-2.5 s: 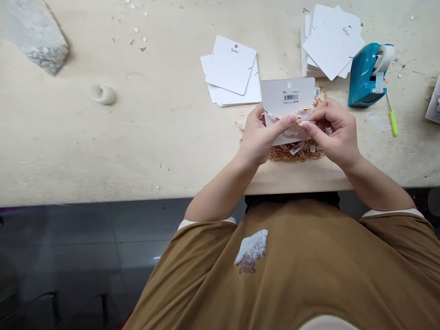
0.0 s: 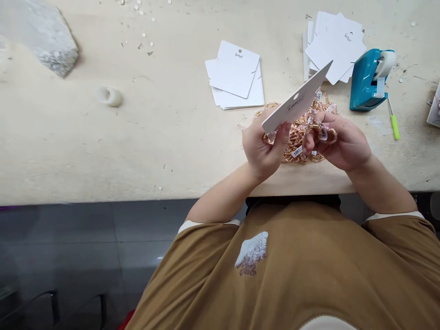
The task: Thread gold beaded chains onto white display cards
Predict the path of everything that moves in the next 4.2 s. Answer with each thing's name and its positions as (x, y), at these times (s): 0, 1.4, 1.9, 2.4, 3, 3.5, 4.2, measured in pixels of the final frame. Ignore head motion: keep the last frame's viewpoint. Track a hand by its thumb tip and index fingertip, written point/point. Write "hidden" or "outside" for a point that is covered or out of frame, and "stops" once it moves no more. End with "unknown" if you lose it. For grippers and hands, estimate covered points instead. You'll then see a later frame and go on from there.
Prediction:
white display card with barcode: (297, 101) (276, 88) (271, 84) (289, 104) (279, 101) (281, 97) (271, 88)
gold beaded chain with tag: (319, 132) (322, 109) (322, 113) (298, 124) (292, 124) (289, 122) (315, 121)
left hand: (283, 128)/(289, 114) (270, 108)/(265, 91) (260, 105)/(255, 95) (291, 117)/(277, 99) (290, 112)/(280, 95) (276, 103)/(284, 102) (276, 102)/(275, 93)
right hand: (321, 116)/(315, 129) (370, 119)/(340, 118) (333, 156)/(325, 130) (291, 149)/(294, 140) (287, 161)/(292, 143) (288, 158)/(289, 143) (345, 116)/(322, 109)

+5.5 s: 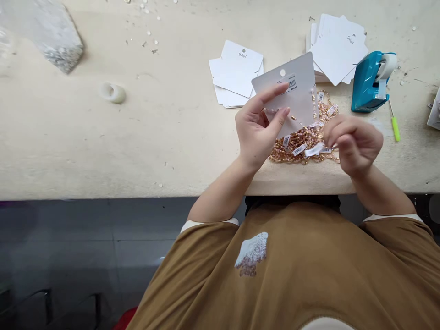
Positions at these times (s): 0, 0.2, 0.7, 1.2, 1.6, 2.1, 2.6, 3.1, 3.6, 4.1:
white display card with barcode: (287, 94) (288, 90) (308, 101) (306, 106) (305, 105) (298, 107) (299, 111) stops
gold beaded chain with tag: (311, 125) (305, 123) (316, 126) (308, 126) (310, 126) (306, 126) (306, 126) (303, 127) (302, 125) (303, 121)
left hand: (288, 115)/(284, 86) (288, 119)/(277, 83) (298, 129)/(305, 112) (308, 137)/(300, 102) (307, 139)/(301, 88) (309, 141)/(294, 85) (308, 137)/(294, 87) (308, 138)/(289, 84) (307, 134)/(292, 88) (305, 131)/(294, 97)
right hand: (336, 140)/(330, 146) (294, 166)/(305, 159) (317, 135)/(317, 129) (306, 137)/(306, 131) (315, 131)/(313, 126) (313, 132)/(310, 125) (316, 129)/(311, 128) (310, 133)/(307, 129) (308, 134)/(308, 132) (314, 135)/(312, 138)

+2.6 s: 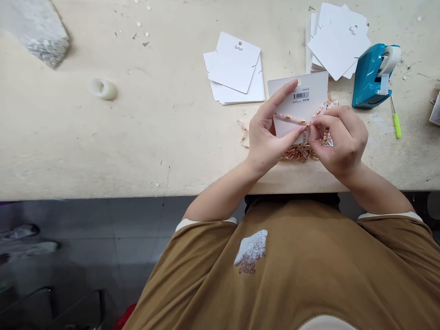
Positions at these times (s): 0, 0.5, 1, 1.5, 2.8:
gold beaded chain with tag: (305, 123) (303, 125) (302, 122) (303, 118) (295, 115)
left hand: (308, 135)/(293, 82) (308, 136)/(287, 79) (306, 131)/(291, 83) (304, 128)/(293, 93) (297, 124)/(290, 92)
right hand: (315, 126)/(311, 125) (310, 130)/(306, 127) (307, 131)/(308, 129) (313, 133)/(312, 135) (291, 145)/(289, 144)

